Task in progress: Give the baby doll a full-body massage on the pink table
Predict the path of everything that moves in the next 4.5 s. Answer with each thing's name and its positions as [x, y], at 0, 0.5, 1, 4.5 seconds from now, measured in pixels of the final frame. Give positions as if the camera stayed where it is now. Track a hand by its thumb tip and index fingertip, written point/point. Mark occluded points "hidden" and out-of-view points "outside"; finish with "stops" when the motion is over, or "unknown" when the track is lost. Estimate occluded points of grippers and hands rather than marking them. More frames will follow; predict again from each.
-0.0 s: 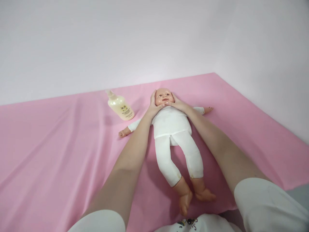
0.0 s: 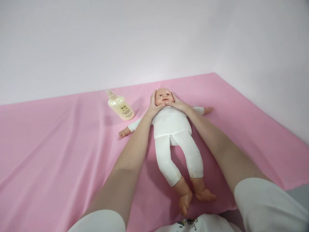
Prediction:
left hand: [166, 105]/[156, 90] [166, 102]/[157, 90] [156, 95]/[157, 91] unknown

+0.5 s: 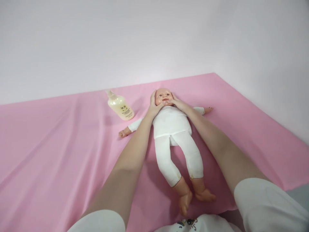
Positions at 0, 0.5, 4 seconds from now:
left hand: [166, 102]/[157, 90] [156, 95]/[157, 91] unknown

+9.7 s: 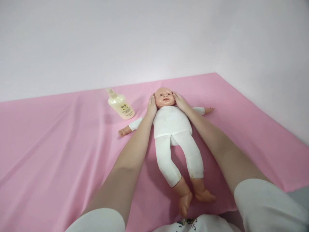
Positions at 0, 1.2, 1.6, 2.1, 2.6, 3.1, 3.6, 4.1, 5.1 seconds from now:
left hand: [152, 94]/[156, 93] [163, 99]/[163, 92] [163, 98]/[156, 89] [164, 99]/[161, 90] [162, 98]/[156, 89] [163, 97]/[158, 91] [136, 84]/[128, 72] [179, 108]/[179, 101] [176, 128]/[180, 118]

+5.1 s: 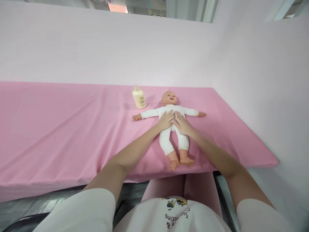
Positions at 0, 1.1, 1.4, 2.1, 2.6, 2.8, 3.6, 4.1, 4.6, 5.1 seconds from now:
left hand: [174, 120]/[178, 114] [166, 112]/[169, 108] [162, 110]/[165, 108] [168, 116]/[173, 111] [167, 113]/[169, 108] [167, 113]/[169, 108] [163, 112]/[163, 108] [159, 112]/[158, 108] [160, 111]/[159, 108] [174, 117]/[177, 112]
right hand: [172, 121]/[173, 112] [165, 121]/[168, 112] [162, 130]/[158, 127] [171, 114]/[171, 107] [169, 116]/[166, 110] [174, 113]/[179, 107] [179, 109]/[180, 106] [178, 110]/[178, 107] [155, 150]/[152, 144] [177, 111]/[173, 106]

